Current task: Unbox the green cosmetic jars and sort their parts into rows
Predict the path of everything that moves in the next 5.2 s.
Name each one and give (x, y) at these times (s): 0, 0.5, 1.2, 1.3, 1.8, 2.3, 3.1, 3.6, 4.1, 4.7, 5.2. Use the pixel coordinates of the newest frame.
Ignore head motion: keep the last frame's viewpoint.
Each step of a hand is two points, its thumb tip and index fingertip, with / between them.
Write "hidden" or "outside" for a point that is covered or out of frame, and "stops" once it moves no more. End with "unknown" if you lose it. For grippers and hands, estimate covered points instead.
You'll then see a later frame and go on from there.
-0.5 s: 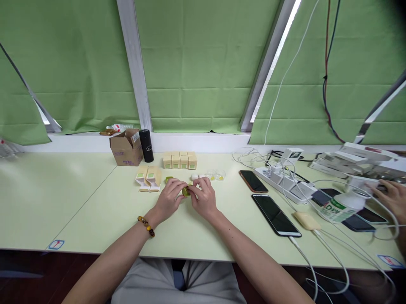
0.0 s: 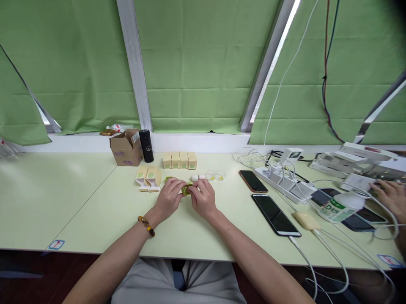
green jar lid: (186, 190) (183, 185) (163, 172) (162, 172) (160, 171) (161, 170) (176, 175) stops
small yellow-green ring piece: hidden (186, 188) (189, 182) (187, 180) stops
left hand: (183, 192)/(189, 183) (180, 188)/(183, 179) (162, 172)/(164, 175) (162, 172)/(163, 176) (163, 171)/(164, 175) (166, 173)/(160, 171) (177, 180)/(176, 173) (179, 181)/(177, 176) (170, 183)/(171, 179) (177, 183)/(175, 177) (175, 182)/(176, 176)
right hand: (191, 188)/(187, 191) (192, 190)/(186, 192) (193, 179)/(190, 181) (191, 179)/(187, 181) (193, 183)/(191, 183) (192, 178)/(189, 180) (189, 200)/(187, 203) stops

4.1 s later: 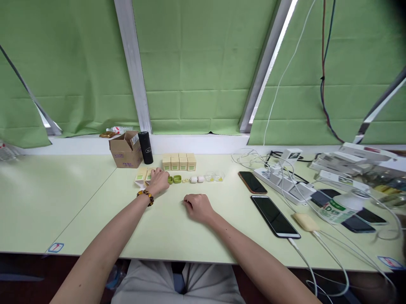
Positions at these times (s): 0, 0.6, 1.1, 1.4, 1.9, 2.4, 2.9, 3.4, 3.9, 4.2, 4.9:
small cream product box: (192, 162) (192, 162) (192, 162) (192, 162) (192, 162) (191, 162) (192, 162) (181, 193) (184, 193) stops
left hand: (169, 185)/(170, 181) (176, 184)/(175, 179) (175, 184)/(175, 178) (175, 182)/(177, 174) (173, 189)/(176, 187) (173, 188)/(176, 188) (170, 186)/(174, 182) (178, 201)/(181, 183) (168, 198)/(177, 182) (169, 197)/(176, 184) (184, 202)/(178, 183)
right hand: (188, 203)/(186, 205) (188, 203)/(187, 205) (187, 203)/(186, 206) (187, 202)/(186, 205) (200, 174)/(196, 171) (197, 168)/(193, 162) (195, 165)/(195, 158) (185, 203)/(186, 185) (197, 196)/(193, 184) (197, 193)/(194, 183) (186, 199)/(187, 185)

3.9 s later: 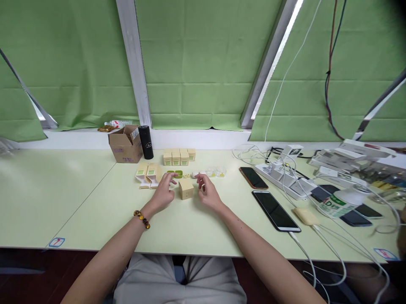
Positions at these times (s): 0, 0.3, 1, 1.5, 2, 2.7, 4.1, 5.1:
small cream product box: (186, 188) (186, 188) (186, 188) (187, 183) (188, 185) (191, 185) (185, 180) (190, 184)
green jar lid with white inner cup: hidden hidden hidden hidden hidden hidden (198, 179) (187, 209)
left hand: (170, 193)/(178, 177) (170, 192)/(178, 179) (186, 197)/(179, 179) (182, 188)/(186, 179) (184, 193)/(186, 180) (185, 195)/(190, 185) (176, 186)/(183, 171) (180, 189)/(192, 178)
right hand: (199, 192)/(195, 179) (198, 189)/(196, 179) (188, 194)/(189, 181) (192, 189)/(194, 178) (198, 186)/(197, 175) (205, 185)/(195, 179) (202, 177)/(203, 180) (186, 200)/(179, 193)

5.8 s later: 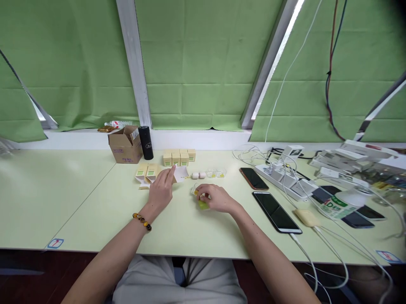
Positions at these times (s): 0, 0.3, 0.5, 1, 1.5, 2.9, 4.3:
small cream product box: (174, 176) (174, 176) (173, 176) (176, 177) (176, 178) (181, 177) (187, 174)
green jar lid with white inner cup: (203, 202) (208, 201) (203, 190) (198, 191) (197, 192) stops
left hand: (169, 183)/(174, 165) (171, 183)/(173, 165) (173, 182)/(170, 164) (178, 181)/(170, 165) (175, 179)/(175, 170) (173, 177)/(177, 174) (182, 186)/(178, 174)
right hand: (206, 198)/(199, 202) (207, 197)/(202, 201) (203, 185)/(199, 187) (200, 188)/(195, 188) (200, 188)/(193, 189) (184, 179)/(181, 178) (191, 175)/(191, 175)

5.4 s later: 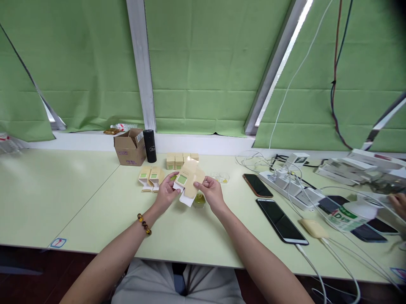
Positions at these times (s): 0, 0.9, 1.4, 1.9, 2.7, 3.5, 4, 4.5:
small cream product box: (189, 180) (188, 192) (162, 173) (154, 192) (155, 194) (151, 196) stops
left hand: (183, 189)/(178, 173) (177, 189)/(179, 188) (160, 176)/(158, 178) (150, 195)/(145, 191) (162, 188)/(161, 177) (157, 190)/(158, 176) (157, 189)/(157, 177) (167, 186)/(168, 172)
right hand: (194, 181)/(198, 182) (199, 190)/(197, 193) (211, 184)/(209, 178) (208, 191)/(205, 188) (208, 192)/(205, 188) (208, 192)/(204, 188) (208, 191)/(205, 189) (204, 198)/(201, 188)

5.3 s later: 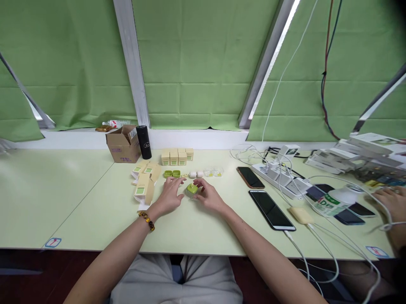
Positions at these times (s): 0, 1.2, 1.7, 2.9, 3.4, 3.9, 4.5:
green jar lid with white inner cup: (192, 188) (187, 187) (174, 179) (177, 180) (177, 180) (182, 183) (184, 181)
clear jar base: (190, 193) (191, 193) (199, 186) (221, 178) stops
left hand: (183, 194)/(187, 181) (182, 183)/(182, 187) (173, 174)/(172, 177) (176, 178)/(173, 180) (178, 180)/(177, 179) (183, 183)/(183, 181) (181, 186)/(186, 177)
right hand: (194, 195)/(194, 184) (188, 199)/(187, 186) (198, 190)/(200, 178) (229, 185)/(222, 176) (191, 184)/(190, 172) (181, 190)/(184, 178) (186, 186)/(186, 174)

